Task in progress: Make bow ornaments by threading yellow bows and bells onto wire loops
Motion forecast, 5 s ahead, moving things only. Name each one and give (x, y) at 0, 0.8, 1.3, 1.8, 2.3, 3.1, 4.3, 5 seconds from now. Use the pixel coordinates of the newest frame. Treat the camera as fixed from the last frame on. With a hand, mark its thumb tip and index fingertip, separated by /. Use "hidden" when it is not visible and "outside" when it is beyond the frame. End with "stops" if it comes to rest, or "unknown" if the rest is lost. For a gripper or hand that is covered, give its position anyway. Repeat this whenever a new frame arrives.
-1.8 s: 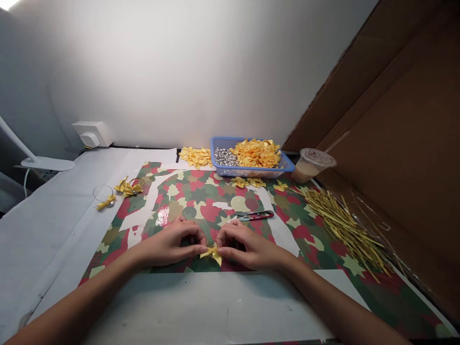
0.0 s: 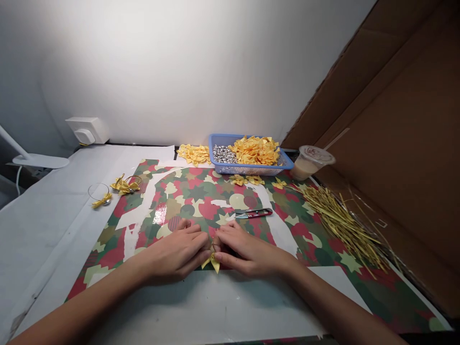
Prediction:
yellow ribbon bow: (212, 260) (218, 271) (218, 271) (217, 254) (213, 236) (211, 226) (203, 230) (199, 227)
left hand: (212, 251)/(200, 263) (215, 254)/(205, 271) (215, 252)/(205, 269) (217, 261)/(207, 252) (215, 239)/(215, 237) (210, 227)/(208, 231) (202, 225)/(201, 230) (198, 223)/(197, 228)
right hand: (215, 254)/(227, 259) (225, 260)/(229, 265) (224, 260)/(228, 264) (226, 241)/(225, 245) (220, 231)/(222, 235) (309, 191)/(315, 198) (216, 153)/(217, 150) (213, 152)/(213, 150)

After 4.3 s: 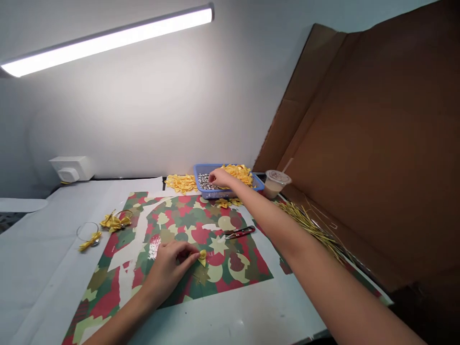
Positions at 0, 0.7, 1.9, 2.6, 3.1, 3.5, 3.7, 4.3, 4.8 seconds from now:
small silver bell: hidden (209, 182) (204, 251) (215, 231) (213, 232) (218, 226) (214, 231) (210, 240) (203, 250)
gold wire tie: hidden hidden (193, 254) (215, 242) (214, 245) (216, 242) (213, 246) (211, 252) (207, 254)
left hand: (202, 251)/(200, 258) (198, 250)/(196, 255) (197, 255)/(211, 239) (202, 288)/(202, 296) (203, 284)/(201, 290) (205, 266)/(201, 276) (196, 243)/(195, 254) (199, 247)/(198, 255) (199, 247)/(198, 255)
right hand: (205, 182)/(206, 179) (203, 181)/(203, 180) (205, 249)/(204, 251) (217, 230)/(214, 232) (215, 229)/(212, 233) (219, 224)/(216, 228) (216, 230)/(213, 234) (211, 241)/(210, 245) (208, 245)/(207, 245)

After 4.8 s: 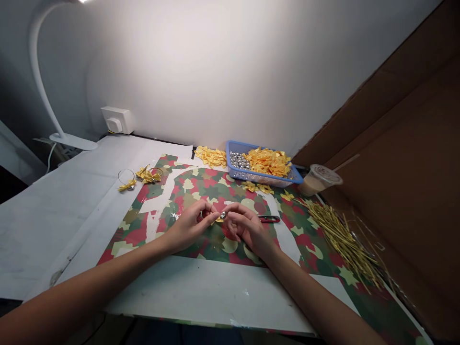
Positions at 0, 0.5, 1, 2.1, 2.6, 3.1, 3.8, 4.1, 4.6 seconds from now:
yellow ribbon bow: (219, 219) (219, 221) (214, 225) (221, 221) (218, 214) (222, 224) (229, 234) (226, 229) (218, 213)
small silver bell: (223, 216) (222, 218) (211, 229) hidden (218, 219) (219, 227) (229, 238) (227, 233) (221, 217)
gold wire tie: (226, 220) (224, 219) (224, 217) (228, 214) (228, 212) (230, 215) (236, 217) (236, 217) (225, 214)
left hand: (219, 212)/(216, 219) (221, 215)/(218, 220) (207, 215)/(205, 219) (217, 219)/(219, 220) (215, 216)/(217, 217) (218, 219)/(223, 218) (232, 243)/(234, 236) (231, 235)/(231, 230) (226, 218)/(224, 215)
right hand: (229, 213)/(227, 213) (225, 216)/(227, 219) (230, 209)/(231, 213) (236, 208)/(235, 211) (237, 207)/(236, 211) (237, 208)/(237, 213) (244, 204)/(240, 207) (246, 204)/(243, 208) (229, 215)/(226, 217)

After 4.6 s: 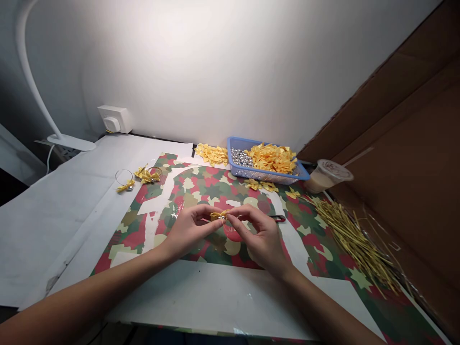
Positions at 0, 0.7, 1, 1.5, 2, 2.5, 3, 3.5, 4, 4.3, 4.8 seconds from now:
yellow ribbon bow: (218, 215) (222, 213) (221, 212) (223, 213) (224, 213) (227, 213) (229, 215) (231, 219) (231, 219) (229, 217) (227, 214)
small silver bell: (221, 218) (221, 226) (221, 226) (224, 225) (224, 225) (224, 224) (225, 223) (225, 225) (225, 227) (225, 228) (222, 231)
left hand: (227, 220)/(225, 216) (219, 210)/(218, 213) (220, 211)/(215, 214) (222, 211)/(218, 214) (220, 214)/(218, 216) (218, 216)/(216, 225) (217, 224)/(223, 232) (217, 235)/(218, 242) (218, 235)/(218, 239) (216, 228)/(218, 235) (217, 221)/(217, 229)
right hand: (230, 217)/(227, 218) (226, 217)/(224, 218) (224, 219)/(225, 223) (226, 218)/(229, 221) (227, 219)/(229, 222) (228, 218)/(229, 224) (230, 220)/(228, 224) (232, 226)/(230, 229) (231, 226)/(230, 231) (227, 223)/(226, 227) (225, 219)/(224, 226)

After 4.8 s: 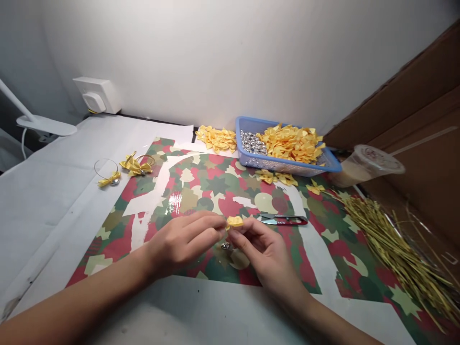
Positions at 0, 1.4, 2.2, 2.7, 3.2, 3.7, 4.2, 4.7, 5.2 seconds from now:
yellow ribbon bow: (233, 222) (237, 248) (237, 246) (240, 251) (243, 247) (236, 247) (233, 242) (226, 232) (228, 236)
small silver bell: (226, 246) (233, 255) (233, 251) (234, 255) (238, 253) (230, 253) hidden hidden hidden
gold wire tie: (228, 235) (238, 233) (241, 229) (242, 233) (244, 230) (248, 226) (251, 222) (251, 220) (246, 223)
left hand: (219, 235)/(219, 243) (222, 241)/(221, 253) (227, 244)/(222, 250) (228, 249)/(222, 255) (235, 251)/(234, 243) (227, 246)/(232, 248) (237, 252)/(239, 247) (223, 238)/(222, 233) (214, 244)/(219, 259)
right hand: (230, 230)/(229, 236) (242, 213)/(241, 218) (250, 207)/(249, 206) (252, 207)/(250, 208) (254, 205)/(253, 206) (263, 206)/(261, 207) (266, 202)/(263, 203) (266, 202)/(263, 204) (255, 210)/(252, 215)

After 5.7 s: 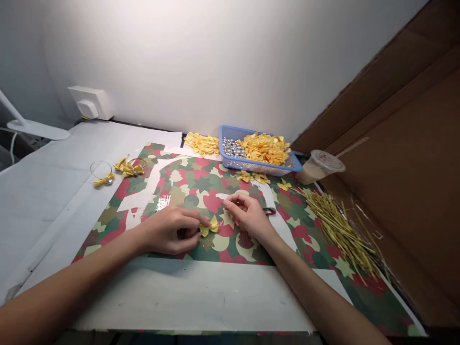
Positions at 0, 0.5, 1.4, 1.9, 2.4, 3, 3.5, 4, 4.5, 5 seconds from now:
gold wire tie: (222, 207) (265, 197) (277, 196) (337, 199) hidden hidden hidden hidden hidden hidden
gold wire tie: hidden hidden hidden hidden (312, 185) (273, 204) (205, 220) (216, 210) (214, 219) (215, 224)
left hand: (196, 233)/(181, 245) (199, 223)/(186, 235) (198, 206)/(197, 216) (198, 200)/(196, 212) (196, 199)/(194, 213) (200, 202)/(202, 214) (203, 225)/(201, 235) (206, 228)/(209, 229) (208, 223)/(201, 213) (207, 243)/(206, 243)
right hand: (222, 200)/(226, 206) (270, 195)/(266, 199) (282, 197)/(273, 197) (349, 195)/(338, 201) (317, 180)/(312, 181) (280, 202)/(274, 204) (220, 222)/(201, 219) (229, 205)/(225, 204) (214, 212)/(219, 207) (222, 205)/(228, 203)

